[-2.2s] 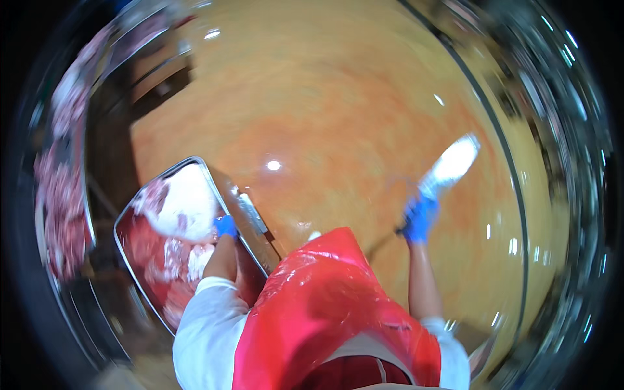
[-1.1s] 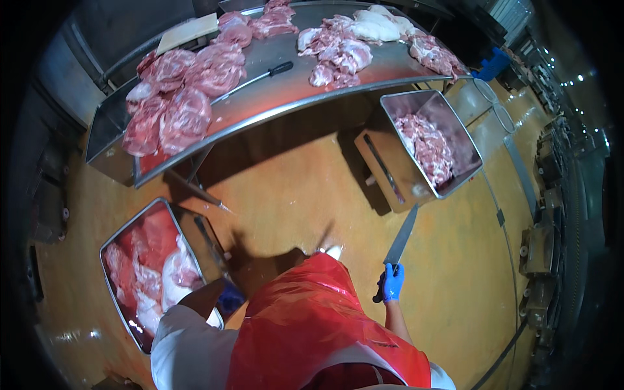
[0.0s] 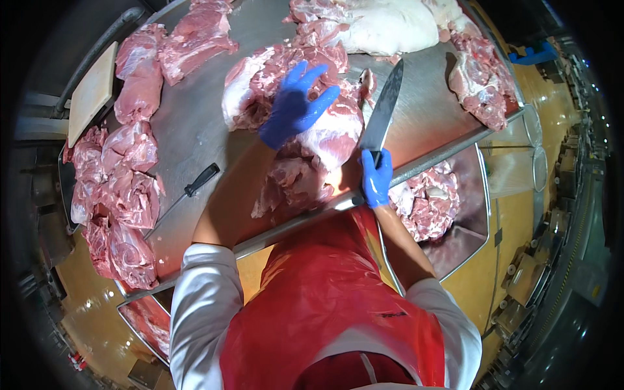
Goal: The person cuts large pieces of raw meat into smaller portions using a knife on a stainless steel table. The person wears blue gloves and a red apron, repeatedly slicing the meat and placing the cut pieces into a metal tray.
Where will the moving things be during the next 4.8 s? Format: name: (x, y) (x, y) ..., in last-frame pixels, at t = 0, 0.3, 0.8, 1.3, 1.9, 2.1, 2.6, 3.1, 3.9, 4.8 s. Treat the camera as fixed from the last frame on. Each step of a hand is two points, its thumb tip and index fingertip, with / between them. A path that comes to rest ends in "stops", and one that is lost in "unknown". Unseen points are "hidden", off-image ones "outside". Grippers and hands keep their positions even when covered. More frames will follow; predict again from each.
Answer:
large black-handled butcher knife: (379, 122) (365, 97) (354, 84) (358, 82) (312, 176) (293, 156) (297, 167) (267, 144) (349, 150) (368, 74)
large boneless cut of raw pork: (293, 112) (291, 99) (293, 102) (286, 107) (290, 109) (292, 105) (290, 101) (290, 101) (290, 101) (304, 105)
fatty flap of pork trimming: hidden hidden hidden hidden (271, 181) (271, 179) (248, 164) (254, 175) (463, 196) hidden
left hand: (333, 97)/(326, 69) (288, 109)/(292, 103) (286, 95)/(292, 90) (318, 194)/(313, 176) (290, 193)/(289, 184) (296, 196)/(294, 191) (217, 154)/(213, 139) (250, 172)/(252, 156) (409, 164)/(419, 132) (308, 139)/(298, 116)
right hand: (364, 152)/(368, 151) (340, 128)/(349, 125) (336, 112)/(348, 113) (347, 114)/(358, 113) (344, 204)/(329, 179) (318, 188)/(303, 158) (320, 210)/(313, 178) (290, 178)/(278, 147) (348, 194)/(347, 189) (365, 92)/(367, 89)

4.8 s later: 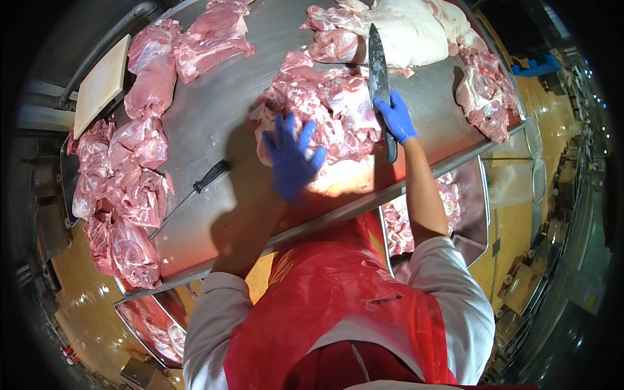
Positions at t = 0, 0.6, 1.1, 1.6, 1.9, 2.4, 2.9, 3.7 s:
large black-handled butcher knife: (379, 83) (397, 86) (342, 124) (335, 113) (344, 128) (328, 129) (332, 138) (301, 200)
large boneless cut of raw pork: (317, 112) (314, 114) (317, 114) (312, 121) (314, 122) (304, 126) (304, 126) (314, 124)
left hand: (321, 146)/(311, 123) (359, 108)/(350, 88) (313, 147)/(312, 134) (291, 175)/(274, 149) (272, 128)/(259, 103) (256, 146)/(243, 131) (271, 209)/(257, 197) (272, 172)/(270, 173)
right hand: (376, 100)/(378, 97) (391, 97)/(389, 99) (349, 148)/(351, 129) (342, 155)/(344, 119) (355, 157)/(356, 125) (338, 155)/(342, 126) (339, 162)/(342, 130) (309, 214)/(301, 181)

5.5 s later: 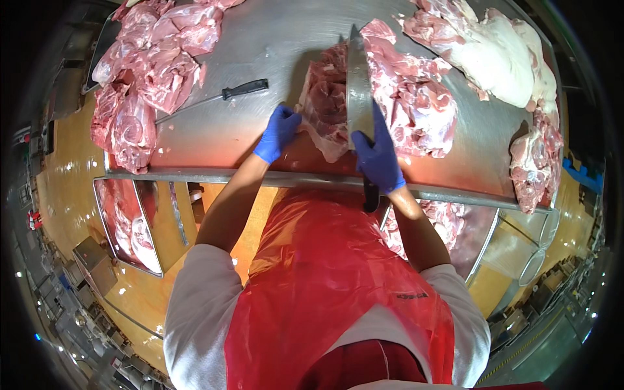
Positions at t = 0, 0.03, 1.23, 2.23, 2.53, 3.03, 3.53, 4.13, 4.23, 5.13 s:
large black-handled butcher knife: (360, 107) (345, 107) (318, 124) (387, 125) (437, 177) (455, 106) (381, 100) (375, 51) (372, 68) (378, 85)
large boneless cut of raw pork: (375, 96) (376, 95) (343, 102) (309, 115) (341, 113) (372, 73) (354, 66) (355, 60) (352, 61) (367, 54)
left hand: (304, 112)/(298, 113) (305, 112)/(299, 113) (289, 80)/(287, 80) (364, 208)/(386, 185) (309, 149)/(311, 121) (370, 98)/(369, 80) (342, 64)/(340, 49) (334, 111)/(340, 81) (333, 110)/(336, 80) (363, 106)/(355, 83)
right hand: (356, 132)/(369, 102) (350, 132)/(362, 101) (341, 141)/(316, 104) (357, 180)/(387, 159) (419, 176)/(444, 171) (439, 106)/(463, 103) (377, 133)/(399, 106) (367, 99)/(383, 64) (366, 115)/(380, 80) (374, 131)/(382, 97)

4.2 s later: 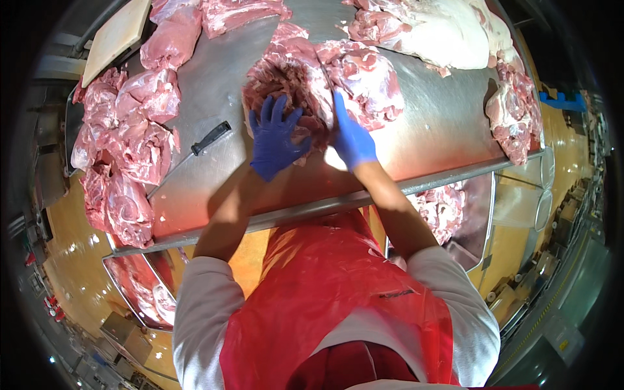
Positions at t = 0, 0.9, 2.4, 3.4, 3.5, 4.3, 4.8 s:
large black-handled butcher knife: (331, 88) (341, 101) (325, 97) (338, 145) (348, 175) (304, 118) (322, 69)
large boneless cut of raw pork: (310, 90) (320, 77) (292, 87) (253, 118) (252, 124) (244, 171) (280, 122)
left hand: (308, 141)/(301, 111) (334, 127)/(320, 107) (290, 107)/(299, 96) (251, 163)/(254, 151) (254, 174)/(255, 164) (256, 226)/(225, 197) (332, 152)/(319, 137)
right hand: (339, 135)/(342, 97) (352, 146)/(349, 111) (325, 138)/(333, 108) (350, 159)/(349, 140) (361, 183)/(360, 182) (305, 131)/(306, 138) (321, 83)/(326, 84)

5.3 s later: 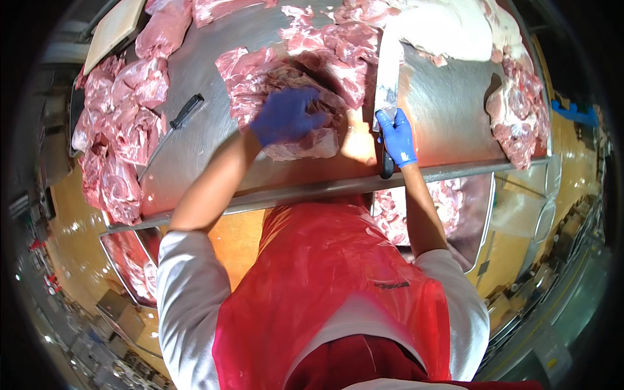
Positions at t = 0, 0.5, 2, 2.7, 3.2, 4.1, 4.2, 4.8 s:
large black-handled butcher knife: (387, 88) (405, 103) (392, 131) (296, 149) (310, 113) (306, 108) (270, 137) (262, 121)
large boneless cut of raw pork: (283, 102) (286, 106) (271, 112) (265, 116) (266, 98) (297, 106) (300, 114) (316, 130)
left hand: (329, 117)/(318, 103) (332, 97)/(330, 97) (301, 115)/(291, 101) (299, 95)/(301, 89) (423, 150)/(434, 118) (240, 142)/(230, 127) (243, 154)/(234, 136) (251, 136)/(246, 128)
right hand: (376, 113)/(378, 115) (393, 121)/(393, 125) (381, 146)/(408, 123) (292, 148)/(294, 137) (303, 149)/(313, 130) (306, 134)/(317, 103) (278, 157)/(282, 124) (264, 166)/(270, 134)

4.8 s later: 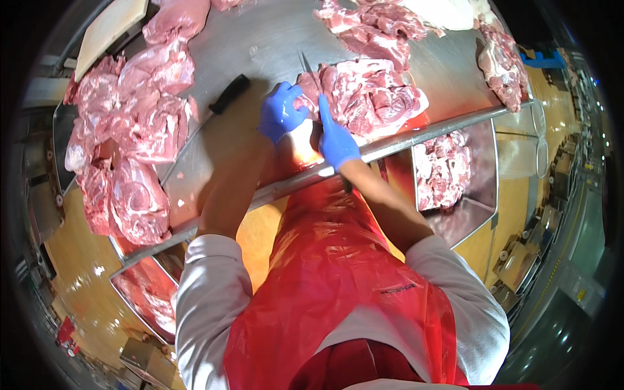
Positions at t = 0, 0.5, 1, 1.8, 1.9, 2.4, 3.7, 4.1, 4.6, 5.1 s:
large black-handled butcher knife: (317, 90) (305, 127) (346, 89) outside outside (416, 11) (411, 49) outside (465, 70) (456, 49)
large boneless cut of raw pork: (363, 97) (352, 102) (243, 40) stops
rounded chunk of raw pork: (375, 32) (375, 32) (375, 32) (376, 33) (374, 36) (382, 43) (358, 52) (332, 14) outside outside
small red meat trimming: (306, 95) (306, 87) (503, 131) hidden hidden hidden hidden hidden hidden hidden
pork leg with white skin: (439, 13) (439, 13) (439, 13) (439, 13) (439, 13) (439, 13) (439, 13) (439, 13) outside (419, 18)
left hand: (306, 106)/(300, 98) (289, 88)/(289, 83) (457, 113)/(465, 87) (350, 29)/(348, 9) (351, 30)/(347, 17) (358, 75)/(353, 54) (417, 118)/(418, 113) (357, 26)/(365, 25) (403, 14)/(402, 0) (407, 66)/(394, 66)
right hand: (322, 135)/(327, 101) (298, 124)/(298, 101) (374, 121)/(372, 118) (417, 1)/(415, 4) (417, 9)/(415, 9) (409, 23)/(410, 22) (407, 63)/(403, 63) outside/(377, 0) (456, 70)/(452, 72) (453, 47)/(446, 46)

